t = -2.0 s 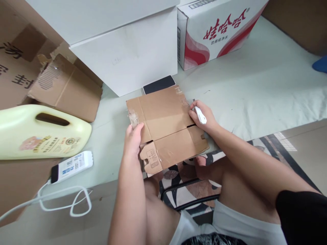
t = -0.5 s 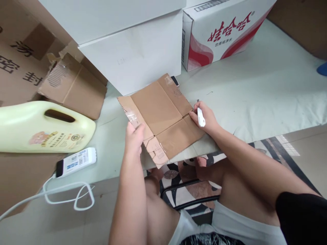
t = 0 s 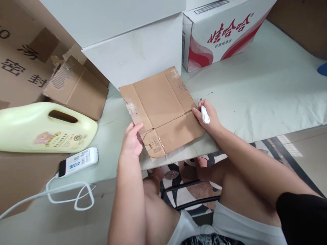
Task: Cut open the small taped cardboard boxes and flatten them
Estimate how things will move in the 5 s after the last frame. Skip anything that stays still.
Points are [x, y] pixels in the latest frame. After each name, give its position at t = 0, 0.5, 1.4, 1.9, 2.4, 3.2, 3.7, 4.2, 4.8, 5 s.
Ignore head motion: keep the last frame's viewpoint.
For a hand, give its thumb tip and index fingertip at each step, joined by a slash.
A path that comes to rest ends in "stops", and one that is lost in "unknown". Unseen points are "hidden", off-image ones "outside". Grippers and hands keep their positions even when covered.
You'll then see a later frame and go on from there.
flattened brown cardboard box: [160, 111] [138, 94] [194, 75] outside [255, 32] stops
white utility knife: [205, 114] [211, 111] [275, 111] outside [276, 110] [95, 102] [100, 97] [110, 102] [104, 107] [112, 106]
small taped cardboard box: [78, 90] [78, 90] [78, 90] [78, 90] [78, 90] [78, 90] [84, 93] [89, 94] stops
left hand: [145, 124]/[142, 119] [133, 120]/[126, 115] [142, 116]/[149, 115] [147, 118]/[157, 121] [141, 122]/[153, 124] [94, 138]/[104, 139] [89, 142]/[95, 149] [99, 139]/[106, 148] [95, 137]/[102, 145] [90, 141]/[97, 150]
right hand: [192, 111]/[199, 109] [198, 102]/[197, 107] [240, 97]/[238, 104] outside [243, 104]/[243, 104] [91, 109]/[87, 106] [91, 99]/[98, 96] [107, 104]/[108, 103] [101, 108]/[104, 101] [105, 105]/[104, 101]

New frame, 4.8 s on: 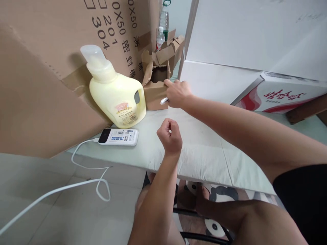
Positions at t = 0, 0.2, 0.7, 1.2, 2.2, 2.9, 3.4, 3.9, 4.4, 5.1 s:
white utility knife: [165, 101] [176, 104] [318, 214] [323, 188] [243, 171] [271, 161] [274, 160] [274, 160] [273, 160] [271, 162]
small taped cardboard box: [156, 87] [160, 86] [211, 148] [221, 151] [201, 147] [222, 128] [217, 128] stops
left hand: [173, 122]/[176, 131] [169, 124]/[172, 133] [172, 115]/[171, 108] [200, 125]/[205, 124] unknown
right hand: [163, 101]/[166, 96] [174, 100]/[172, 97] [256, 176]/[241, 169] [289, 161]/[274, 146] [228, 162]/[226, 143] [253, 161]/[244, 152] [252, 157]/[243, 153] [251, 157]/[242, 153] [247, 156]/[241, 154] [243, 157]/[240, 154]

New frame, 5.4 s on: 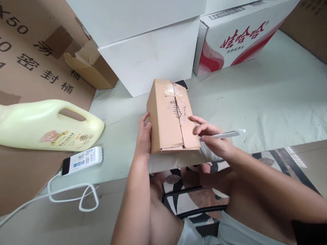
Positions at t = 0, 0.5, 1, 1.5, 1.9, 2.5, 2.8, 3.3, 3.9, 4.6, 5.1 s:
white utility knife: [225, 135] [225, 135] [225, 135] [224, 135] [223, 136] [222, 137] [223, 136] [222, 137] [212, 159] [259, 143] [255, 138]
small taped cardboard box: [172, 116] [172, 116] [173, 116] [172, 116] [172, 117] [172, 117] [173, 116] [173, 116] [166, 122] [174, 122] [172, 123]
left hand: [150, 121]/[148, 115] [151, 121]/[148, 114] [151, 121]/[148, 115] [151, 121]/[148, 116] [151, 122]/[148, 116] [151, 122]/[148, 116] [152, 123]/[149, 116] [153, 123]/[150, 117] [147, 125]/[152, 112] [160, 132]/[166, 120] [160, 131]/[167, 120]
right hand: [199, 138]/[196, 136] [199, 138]/[196, 136] [198, 138]/[196, 136] [198, 137]/[197, 136] [197, 136]/[196, 136] [197, 136]/[197, 136] [198, 135]/[199, 135] [197, 135]/[197, 135] [192, 150]/[181, 149] [208, 144]/[214, 146] [199, 145]/[210, 152]

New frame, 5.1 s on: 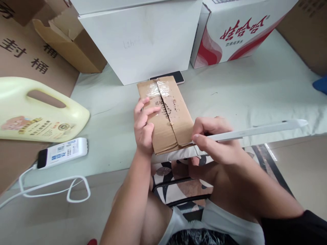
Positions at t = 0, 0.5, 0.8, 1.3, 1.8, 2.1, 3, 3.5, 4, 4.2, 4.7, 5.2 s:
white utility knife: [250, 131] [258, 141] [260, 142] [268, 138] [278, 127] [275, 118] [265, 120] [251, 123] [246, 124] [247, 124] [247, 124] [212, 126]
right hand: [192, 138]/[203, 145] [195, 146]/[204, 152] [195, 146]/[204, 152] [202, 144]/[216, 149] [213, 135]/[227, 144] [218, 116]/[222, 126] [217, 114]/[220, 123] [206, 120]/[209, 129] [204, 122]/[206, 130] [204, 122]/[206, 129] [225, 100]/[226, 101] [187, 121]/[185, 119]

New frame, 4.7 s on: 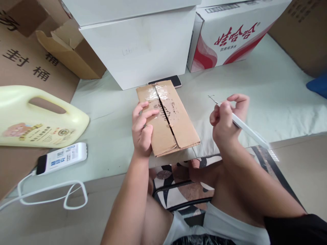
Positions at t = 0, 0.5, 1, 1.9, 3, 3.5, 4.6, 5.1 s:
white utility knife: [243, 125] [209, 129] [190, 130] hidden hidden hidden hidden hidden
left hand: [150, 123]/[158, 115] [149, 125]/[157, 115] [147, 125]/[156, 116] [147, 124]/[139, 104] [140, 117]/[143, 103] [141, 112]/[162, 113] [145, 113]/[162, 113] [148, 112]/[165, 117]
right hand: [220, 103]/[221, 104] [185, 124]/[184, 122] [187, 123]/[181, 125] [193, 133]/[178, 111] [190, 133]/[181, 112] [195, 131]/[185, 115] [194, 130]/[185, 118] [191, 131]/[185, 118]

